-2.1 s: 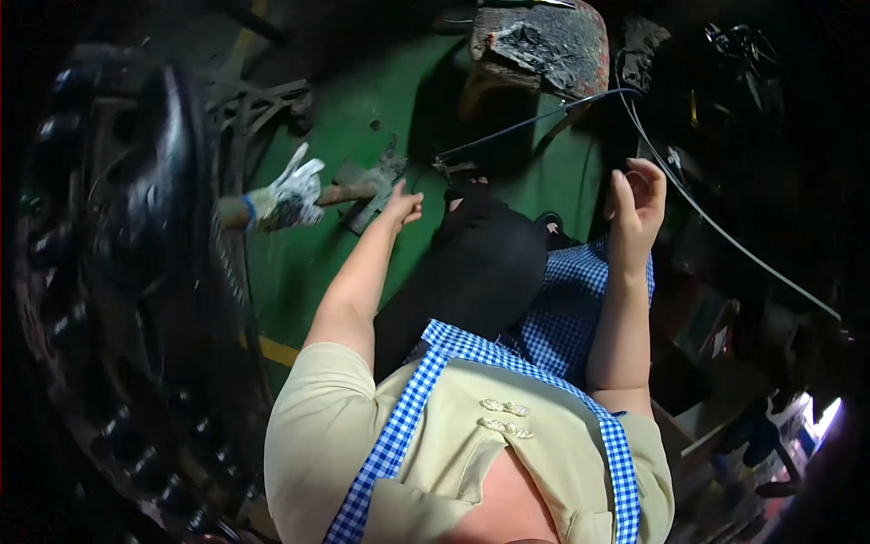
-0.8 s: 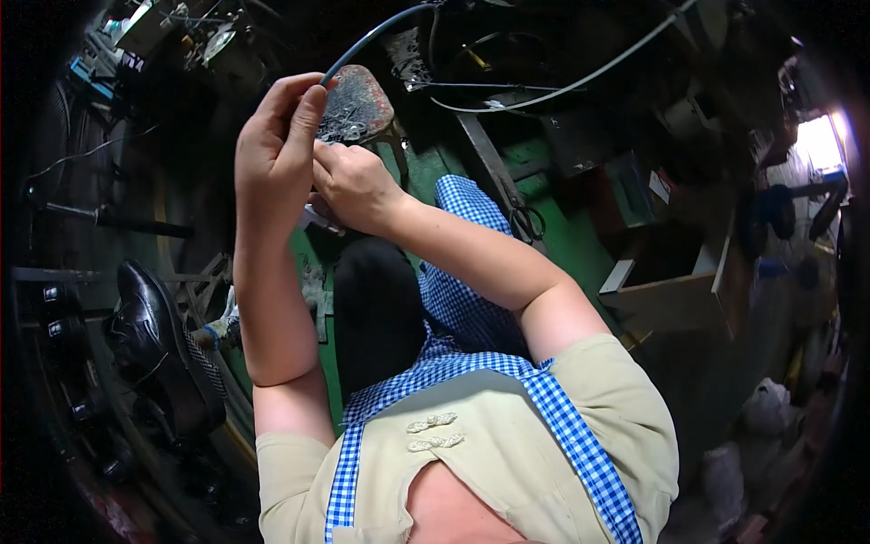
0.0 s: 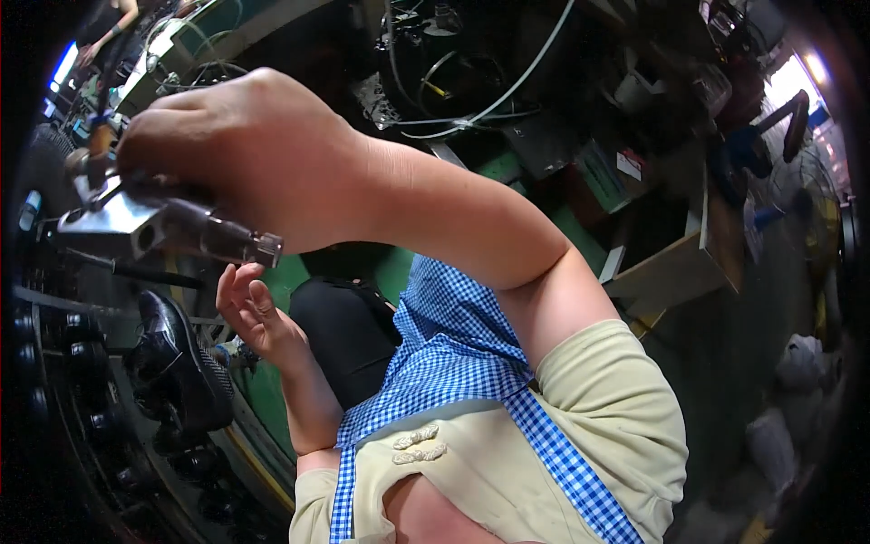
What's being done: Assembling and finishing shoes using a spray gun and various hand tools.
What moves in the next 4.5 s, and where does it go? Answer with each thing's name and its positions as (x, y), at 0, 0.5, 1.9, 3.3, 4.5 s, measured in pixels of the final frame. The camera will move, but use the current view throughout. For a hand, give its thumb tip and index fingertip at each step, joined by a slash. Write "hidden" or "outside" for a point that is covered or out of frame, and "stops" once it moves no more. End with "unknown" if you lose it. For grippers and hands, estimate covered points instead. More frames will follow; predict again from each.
silver spray gun with blue hose: (156, 218) (349, 243) (413, 254) (413, 231) (418, 237)
brass nozzle cap: (282, 184) (300, 240) (375, 256) (364, 244) (363, 241)
left hand: (255, 289)/(232, 268) (316, 261)/(288, 244) (375, 277)/(375, 253) (370, 252)/(362, 238) (380, 258)/(376, 248)
right hand: (174, 234)/(149, 175) (339, 267)/(333, 250) (412, 269)/(395, 253) (413, 253)/(393, 236) (418, 260)/(399, 242)

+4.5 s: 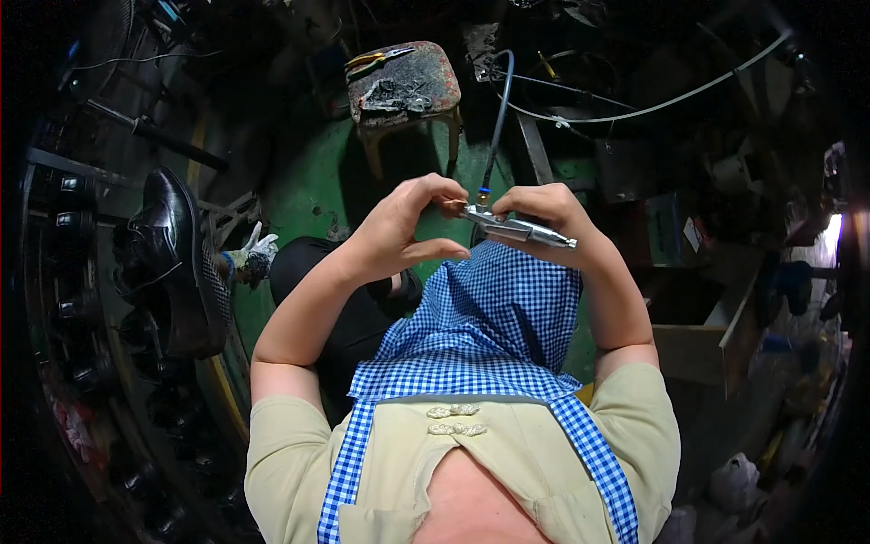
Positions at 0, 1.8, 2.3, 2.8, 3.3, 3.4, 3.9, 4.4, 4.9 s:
silver spray gun with blue hose: (514, 227) (481, 181) (438, 156) (438, 151) (438, 144) (449, 135) (455, 141) (463, 153) (470, 173)
yellow and green long-nose pliers: (375, 58) (375, 58) (375, 58) (382, 53) (354, 51) (350, 60) (361, 158) (363, 180) (374, 202)
brass nozzle cap: (455, 205) (370, 151) hidden hidden hidden hidden hidden hidden hidden
left hand: (468, 234)/(465, 219) (362, 150)/(369, 141) (360, 96)/(355, 95) (366, 73)/(359, 71) (348, 68)/(352, 76) (340, 76)/(350, 82) (349, 197)/(372, 194) (353, 220)/(374, 209) (366, 245)/(382, 234)
right hand: (502, 249)/(493, 223) (478, 194)/(473, 168) (447, 151)/(440, 138) (442, 149)/(441, 129) (440, 148)/(442, 127) (451, 137)/(452, 116) (436, 151)/(441, 130) (443, 164)/(447, 146) (461, 180)/(457, 157)

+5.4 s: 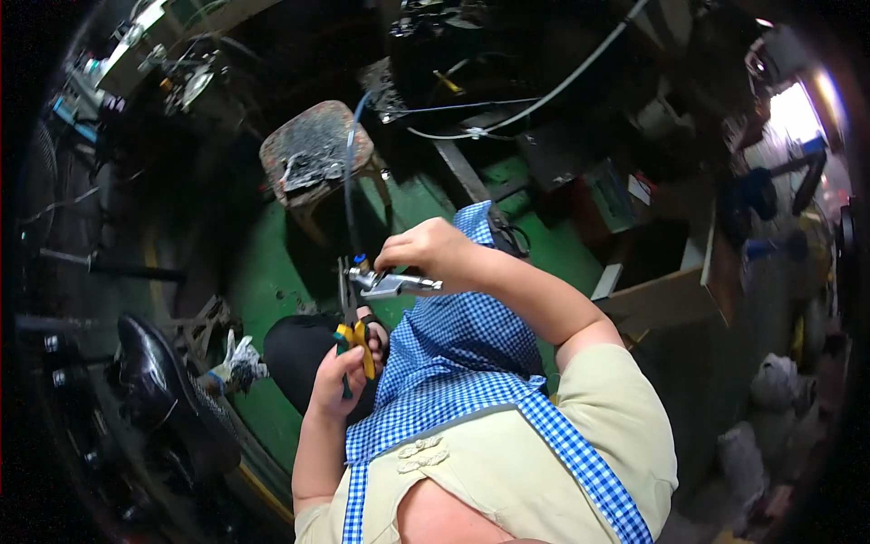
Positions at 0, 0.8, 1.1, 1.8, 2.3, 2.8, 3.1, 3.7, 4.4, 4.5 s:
silver spray gun with blue hose: (390, 284) (416, 255) (389, 259) (383, 280) (376, 246) (392, 248) (368, 251) (364, 239) (391, 214) (379, 213)
yellow and green long-nose pliers: (351, 330) (309, 328) (302, 282) (351, 287) (443, 275) (648, 226) (649, 206) (631, 197) (642, 199) (642, 199)
left hand: (356, 349)/(370, 332) (325, 329)/(323, 311) (317, 286)/(327, 263) (347, 270)/(358, 258) (418, 261)/(401, 231) (395, 257)/(377, 227) (363, 264)/(348, 237) (359, 256)/(342, 231) (383, 229)/(369, 212) (377, 227)/(361, 210)
right hand: (405, 283)/(383, 268) (415, 271)/(408, 248) (389, 266)/(381, 246) (383, 293)/(379, 259) (395, 289)/(414, 238) (625, 219)/(625, 213) (634, 218)/(647, 210) (623, 208)/(631, 197) (540, 238)/(547, 225) (507, 230)/(512, 214)

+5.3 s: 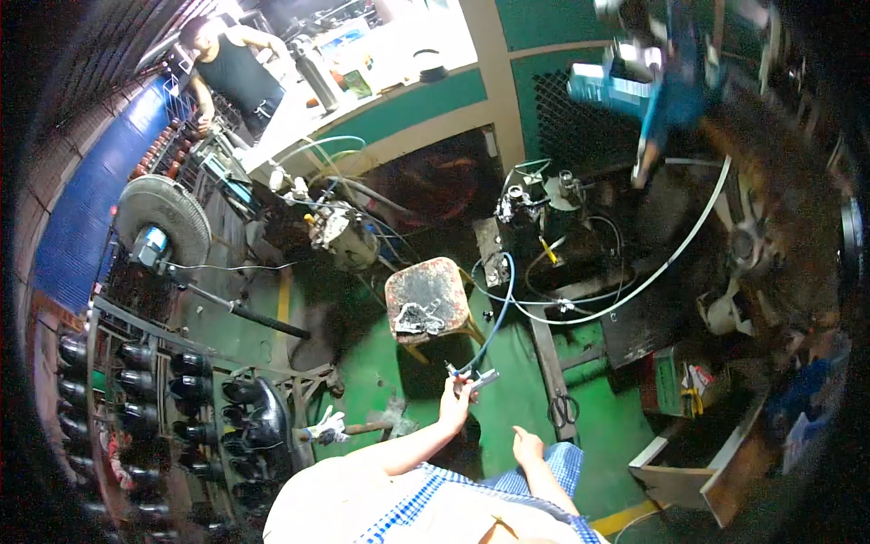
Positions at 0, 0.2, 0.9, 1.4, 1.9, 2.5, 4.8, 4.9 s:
silver spray gun with blue hose: (472, 381) (443, 395) (407, 353) (433, 276) (450, 284) (422, 206) (393, 191) (398, 196)
small metal nozzle piece: hidden hidden hidden hidden hidden (350, 112) (369, 205) (376, 210)
left hand: (468, 385)/(465, 379) (438, 395)/(436, 388) (396, 377)/(359, 338) (329, 128)/(335, 129) (356, 112)/(354, 115) (341, 113)/(355, 112) (362, 205)/(376, 206) (371, 207)/(386, 211)
right hand: (514, 437)/(514, 427) (464, 491)/(475, 461) (387, 373)/(387, 351) (412, 279)/(417, 278) (428, 288)/(439, 276) (402, 211)/(409, 212) (362, 206)/(386, 195) (367, 211)/(391, 200)

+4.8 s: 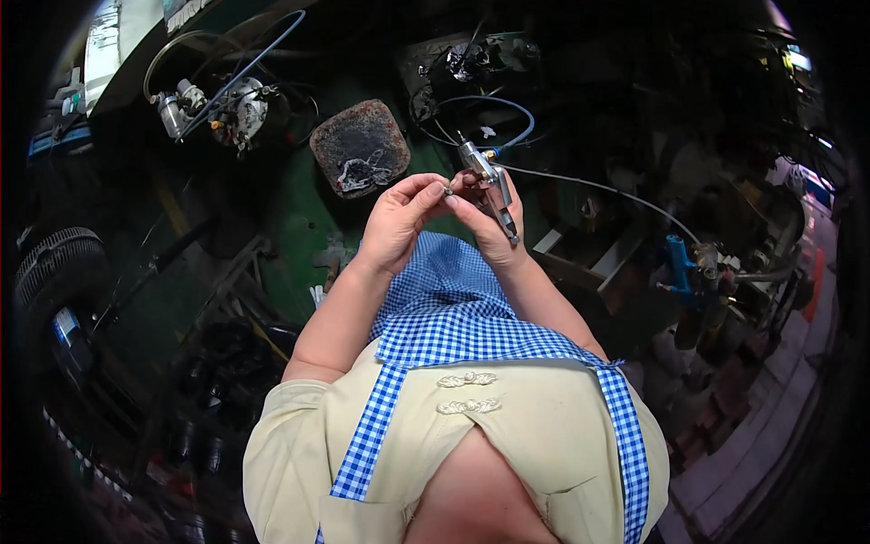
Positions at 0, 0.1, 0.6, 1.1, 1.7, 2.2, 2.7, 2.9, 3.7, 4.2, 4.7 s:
silver spray gun with blue hose: (489, 189) (490, 190) (494, 187) (490, 185) (485, 187) (484, 184) (460, 211) (464, 214) (456, 272) (477, 324) (453, 284)
small metal nozzle piece: (447, 190) (449, 189) (454, 185) (453, 179) (450, 179) (452, 177) (412, 152) (418, 166) (415, 237) (442, 311) hidden
left hand: (433, 186)/(443, 180) (437, 182)/(449, 179) (443, 177)/(452, 175) (440, 173)/(452, 171) (437, 172)/(449, 172) (440, 168)/(453, 174) (396, 148)/(409, 148) (396, 159)/(410, 157) (401, 237)/(410, 228) (434, 312)/(438, 308) (384, 220)/(390, 218)
right hand: (452, 202)/(465, 178) (451, 202)/(467, 180) (457, 195)/(474, 176) (453, 191)/(471, 173) (448, 192)/(467, 174) (449, 189)/(468, 172) (436, 217)/(441, 203) (438, 221)/(439, 210) (430, 286)/(426, 268) (464, 340)/(458, 322) (440, 289)/(448, 278)

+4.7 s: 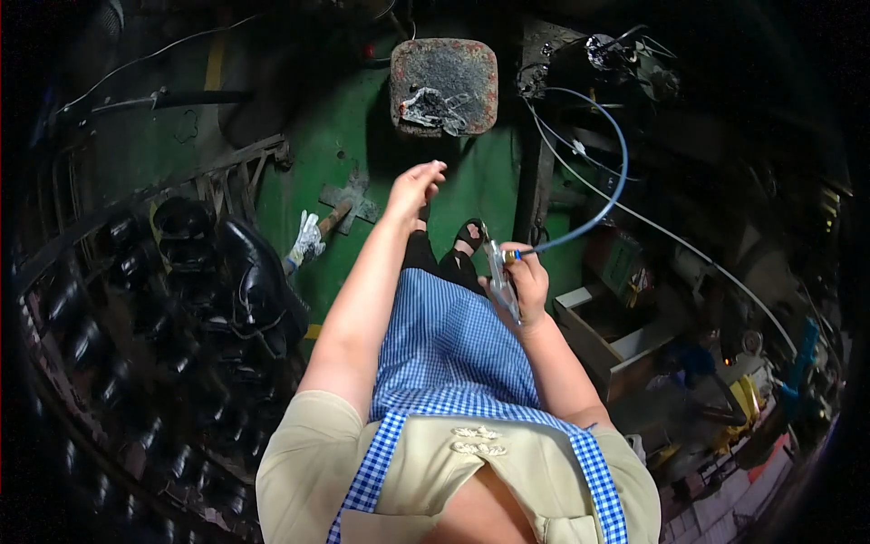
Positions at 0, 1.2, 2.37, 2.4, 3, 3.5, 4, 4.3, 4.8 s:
silver spray gun with blue hose: (500, 279) (491, 257) (522, 382) (524, 385) (500, 423) (488, 416) (453, 421) (444, 418) (428, 408)
brass nozzle cap: hidden (406, 165) (466, 341) (470, 345) (441, 415) (410, 425) (388, 398) (366, 417) (367, 384)
left hand: (437, 165)/(444, 169) (375, 152)/(409, 139) (439, 339)/(453, 316) (445, 347)/(459, 323) (421, 449)/(438, 374) (380, 459)/(395, 396) (342, 421)/(355, 370) (337, 445)/(338, 387) (348, 408)/(345, 361)
right hand: (478, 277)/(498, 267) (456, 271)/(474, 251) (483, 397)/(500, 383) (482, 400)/(500, 387) (456, 458)/(467, 431) (444, 457)/(436, 433) (439, 433)/(442, 420) (406, 454)/(408, 437) (413, 416)/(411, 405)

